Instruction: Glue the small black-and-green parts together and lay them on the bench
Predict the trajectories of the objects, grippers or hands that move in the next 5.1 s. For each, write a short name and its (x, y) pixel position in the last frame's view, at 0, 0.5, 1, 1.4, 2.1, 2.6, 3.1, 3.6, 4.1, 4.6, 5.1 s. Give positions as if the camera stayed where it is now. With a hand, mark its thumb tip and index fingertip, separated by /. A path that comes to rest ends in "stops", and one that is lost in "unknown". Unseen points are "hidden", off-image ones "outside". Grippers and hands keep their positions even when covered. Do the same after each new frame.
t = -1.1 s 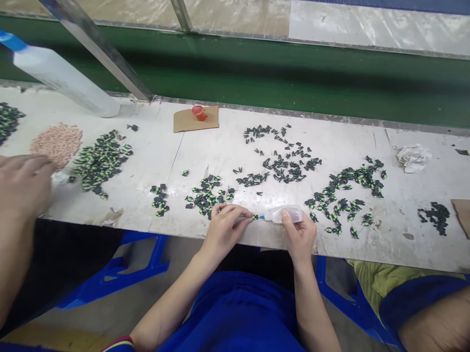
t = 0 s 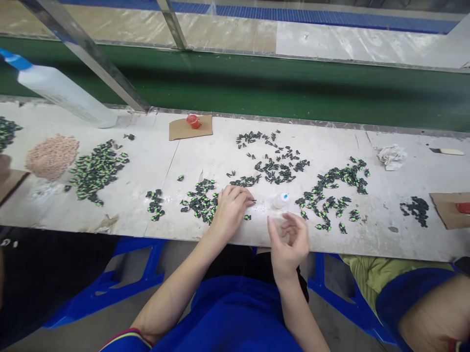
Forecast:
small clear glue bottle with blue nozzle: (280, 202) (280, 202) (280, 202) (280, 202) (280, 202) (280, 202) (280, 202) (280, 202) (280, 204) (283, 218) (272, 216)
small black-and-green part: (248, 217) (247, 217) (250, 222) (252, 223) (256, 235) (258, 238) (255, 240) hidden hidden hidden hidden
small black plastic piece: (253, 201) (258, 216) (253, 219) (255, 222) (259, 234) (260, 236) (258, 238) hidden hidden hidden hidden
small black-and-green part: hidden hidden hidden hidden hidden hidden hidden hidden (232, 195) (244, 221) (245, 220)
left hand: (250, 200)/(254, 203) (244, 216)/(249, 214) (246, 220)/(251, 222) (250, 226)/(255, 223) (253, 236)/(256, 238) (252, 237)/(259, 236) (244, 235)/(256, 239) (232, 204)/(234, 198) (232, 197)/(237, 198) (239, 222)/(243, 220) (241, 220)/(242, 217)
right hand: (271, 217)/(286, 210) (261, 217)/(257, 214) (255, 223)/(250, 221) (258, 229)/(252, 226) (257, 239)/(262, 224) (259, 236)/(264, 221) (256, 239)/(259, 225) (311, 220)/(319, 213) (272, 207)/(281, 200) (281, 217)/(281, 214) (269, 212)/(273, 221)

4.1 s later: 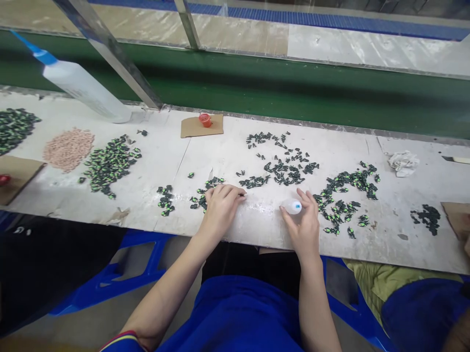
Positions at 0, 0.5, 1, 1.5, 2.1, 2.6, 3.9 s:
small clear glue bottle with blue nozzle: (291, 206) (294, 220) (282, 218) (281, 218) (281, 219) (302, 214) (286, 202)
small black-and-green part: (242, 195) (252, 221) stops
left hand: (242, 197)/(246, 198) (247, 222)/(252, 220) (249, 220)/(250, 217) (249, 220)/(251, 218) (249, 221)/(251, 218) (249, 222)/(251, 218) (255, 212)/(260, 209)
right hand: (281, 208)/(291, 203) (291, 219)/(290, 216) (279, 214)/(281, 223) (278, 214)/(280, 224) (278, 213)/(280, 224) (298, 212)/(298, 215) (268, 216)/(263, 214)

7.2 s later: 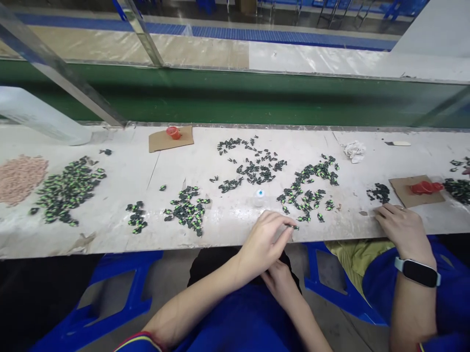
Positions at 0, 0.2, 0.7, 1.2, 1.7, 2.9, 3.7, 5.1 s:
small clear glue bottle with blue nozzle: (258, 198) (258, 198) (258, 198) (260, 201) (262, 213) (257, 212) (256, 212) (258, 195)
small black-and-green part: (295, 228) (313, 214) hidden hidden hidden hidden hidden hidden
left hand: (291, 228)/(298, 228) (307, 216)/(319, 212) (206, 203)/(211, 200) (225, 214)/(231, 214) (228, 220)/(231, 215) (227, 219)/(231, 213) (227, 219)/(231, 214) (227, 223)/(229, 221)
right hand: (281, 249)/(276, 250) (282, 264)/(278, 260) (250, 223)/(245, 214) (256, 204)/(261, 197) (265, 212)/(264, 215) (257, 210)/(262, 222) (258, 210)/(262, 221) (247, 212)/(246, 210)

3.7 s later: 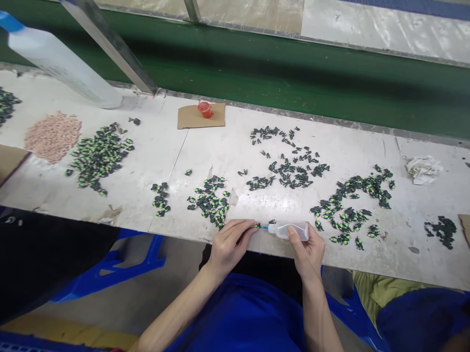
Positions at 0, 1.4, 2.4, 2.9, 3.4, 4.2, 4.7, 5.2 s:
small clear glue bottle with blue nozzle: (289, 231) (298, 213) (298, 213) (298, 213) (298, 213) (305, 230) (289, 231) (287, 230)
small black-and-green part: (258, 225) (257, 233) (258, 241) (262, 250) (332, 232) hidden hidden hidden
small black plastic piece: (272, 222) (273, 222) (261, 238) (265, 246) (333, 230) hidden hidden hidden
left hand: (253, 228)/(258, 224) (253, 235)/(255, 232) (254, 245)/(259, 241) (260, 252)/(264, 251) (258, 225)/(260, 212) (254, 229)/(260, 229) (253, 230)/(257, 224) (253, 230)/(257, 225)
right hand: (289, 227)/(291, 238) (275, 225)/(272, 219) (264, 247)/(260, 240) (265, 253)/(266, 247) (334, 237)/(334, 231) (297, 235)/(303, 224) (288, 225)/(289, 230) (286, 224)/(287, 232)

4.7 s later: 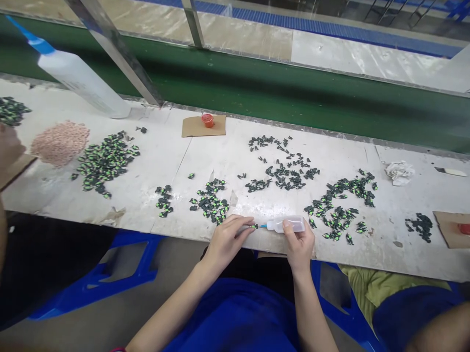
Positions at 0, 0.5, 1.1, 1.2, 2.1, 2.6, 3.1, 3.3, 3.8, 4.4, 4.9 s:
small clear glue bottle with blue nozzle: (285, 225) (283, 225) (282, 225) (282, 225) (292, 205) (290, 209) stops
small black-and-green part: (255, 226) (255, 226) (255, 226) (255, 225) (254, 226) (254, 226) (254, 226) (254, 226) (254, 227) (254, 230) (261, 234)
small black plastic piece: hidden hidden hidden hidden hidden hidden hidden (267, 216) (265, 222) (271, 227) (263, 232)
left hand: (252, 227)/(256, 222) (252, 227)/(256, 223) (252, 226)/(256, 223) (252, 226)/(257, 223) (245, 199)/(249, 198) (251, 191)/(254, 192) (255, 201)/(259, 202) (256, 207)/(261, 210) (251, 223)/(256, 220) (253, 230)/(257, 230) (257, 236)/(263, 235)
right hand: (284, 220)/(285, 226) (282, 220)/(284, 228) (282, 220)/(283, 229) (282, 220)/(284, 229) (284, 209)/(300, 203) (277, 233)/(283, 226) (272, 228)/(270, 224) (268, 220)/(265, 216) (271, 224)/(265, 225) (274, 226)/(269, 229) (265, 231)/(262, 235)

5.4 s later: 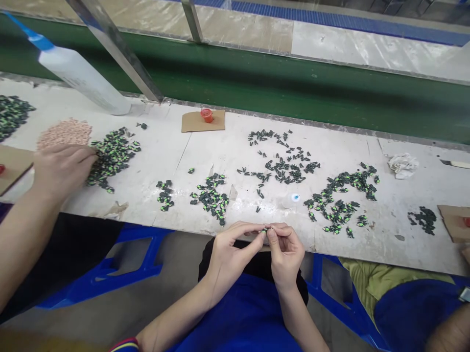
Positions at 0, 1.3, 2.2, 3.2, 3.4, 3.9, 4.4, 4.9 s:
small clear glue bottle with blue nozzle: (289, 201) (289, 201) (299, 217) (283, 218) (282, 218) (282, 219) (289, 203) (283, 200)
small black-and-green part: (264, 230) (289, 228) hidden hidden hidden hidden hidden hidden
small black plastic piece: (267, 228) (290, 227) hidden hidden hidden hidden hidden hidden
small black plastic piece: (258, 209) (258, 209) (258, 209) (258, 209) (258, 209) (258, 209) (258, 209) (269, 216)
left hand: (263, 232)/(267, 228) (273, 233)/(277, 222) (251, 216)/(255, 213) (250, 215)/(251, 215) (250, 216)/(251, 215) (250, 216)/(251, 215) (255, 208)/(254, 208) (263, 215)/(272, 216)
right hand: (270, 228)/(269, 236) (295, 232)/(290, 229) (291, 220)/(294, 213) (280, 211)/(282, 225) (278, 212)/(281, 224) (279, 213)/(282, 227) (286, 208)/(301, 211) (272, 218)/(277, 215)

